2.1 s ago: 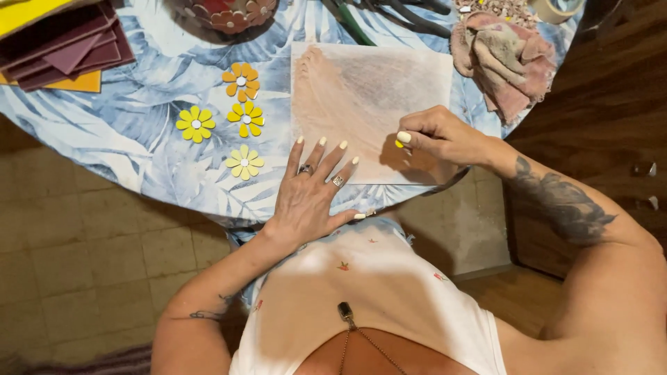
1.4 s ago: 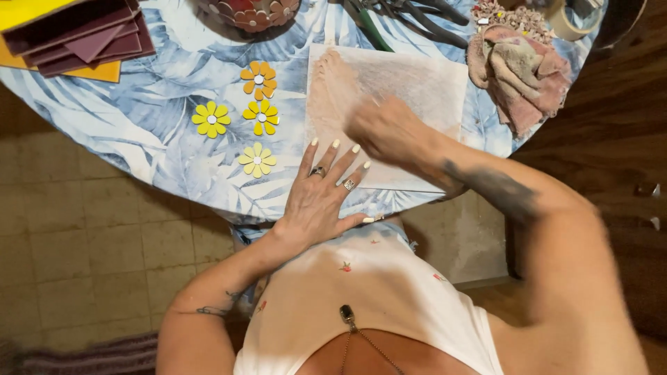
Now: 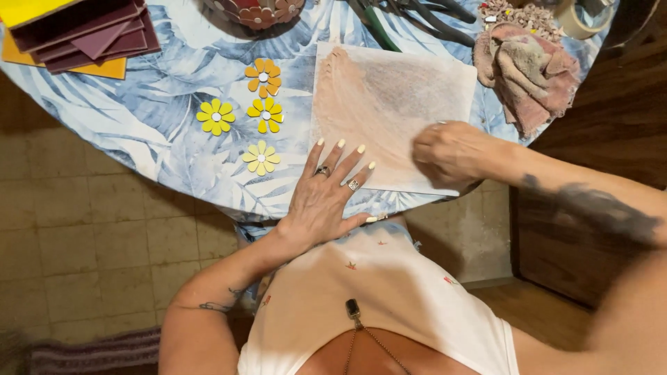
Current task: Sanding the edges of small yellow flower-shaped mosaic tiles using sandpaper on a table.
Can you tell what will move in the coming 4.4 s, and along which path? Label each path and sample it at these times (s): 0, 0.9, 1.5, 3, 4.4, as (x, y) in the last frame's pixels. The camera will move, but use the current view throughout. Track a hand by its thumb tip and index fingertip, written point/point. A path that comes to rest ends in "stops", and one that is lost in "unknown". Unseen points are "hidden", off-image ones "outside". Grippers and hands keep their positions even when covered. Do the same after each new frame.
left hand: (370, 218)/(370, 168) (376, 173)/(372, 143) (389, 160)/(385, 151) (374, 217)/(368, 169) (379, 170)/(373, 151)
right hand: (421, 165)/(427, 164) (400, 144)/(412, 155) (400, 144)/(404, 159) (329, 63)/(337, 65) (400, 142)/(410, 155)

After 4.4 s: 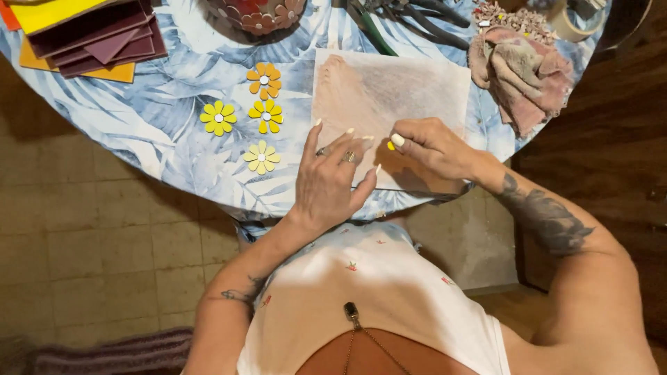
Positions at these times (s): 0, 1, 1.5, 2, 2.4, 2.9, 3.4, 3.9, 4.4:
left hand: (376, 168)/(370, 149) (386, 184)/(380, 163) (368, 210)/(369, 172) (367, 215)/(368, 173) (369, 218)/(367, 173) (370, 218)/(369, 171) (370, 223)/(367, 174) (377, 230)/(368, 176) (385, 172)/(389, 150)
right hand: (396, 141)/(406, 154) (420, 160)/(427, 158) (332, 66)/(341, 73) (382, 161)/(389, 158) (371, 147)/(383, 147) (332, 72)/(336, 82) (393, 159)/(401, 157) (420, 171)/(424, 170) (397, 151)/(397, 166)

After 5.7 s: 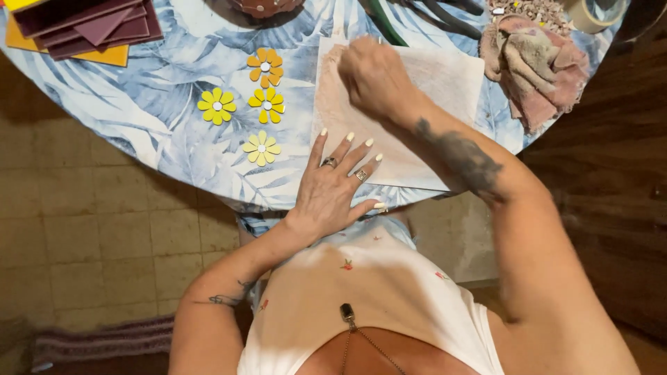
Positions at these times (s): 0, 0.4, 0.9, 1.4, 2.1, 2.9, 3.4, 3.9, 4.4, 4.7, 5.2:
small yellow petal tile: hidden hidden hidden (420, 141) (394, 142) (386, 147) (389, 143) (393, 139) (397, 135) (393, 140) (391, 139)
left hand: (378, 202)/(377, 160) (377, 204)/(376, 161) (379, 208)/(375, 158) (379, 209)/(378, 157) (391, 165)/(390, 131) (378, 155)/(384, 139) (370, 193)/(369, 158) (369, 202)/(367, 159) (375, 171)/(372, 137) (379, 156)/(382, 135) (383, 153)/(388, 131)
right hand: (360, 66)/(355, 76) (438, 164)/(442, 167) (367, 127)/(376, 127) (423, 136)/(427, 151) (399, 143)/(401, 164) (391, 144)/(395, 161) (413, 158)/(421, 159) (366, 136)/(375, 133) (402, 136)/(407, 148) (397, 135)/(398, 154) (398, 135)/(398, 156)

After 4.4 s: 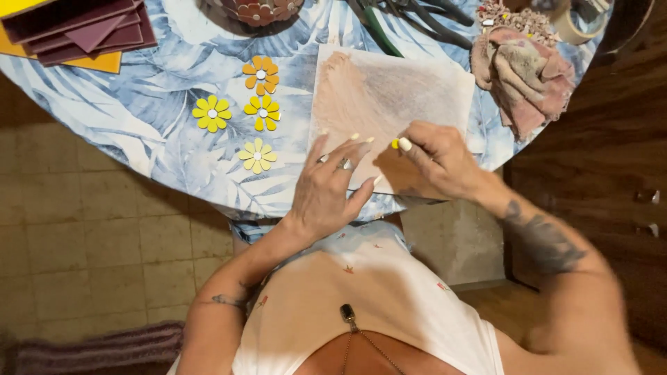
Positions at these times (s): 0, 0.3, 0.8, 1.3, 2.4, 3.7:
small yellow petal tile: (395, 144) (392, 149) (390, 149) (375, 153) (374, 160) (362, 164)
left hand: (374, 180)/(371, 146) (379, 165)/(381, 145) (382, 163)/(387, 141) (371, 164)/(378, 143) (366, 170)/(369, 153) (356, 170)/(356, 158)
right hand: (400, 145)/(405, 156) (396, 144)/(397, 163) (397, 144)/(396, 165) (383, 161)/(369, 161) (382, 163)/(372, 168) (373, 167)/(368, 152)

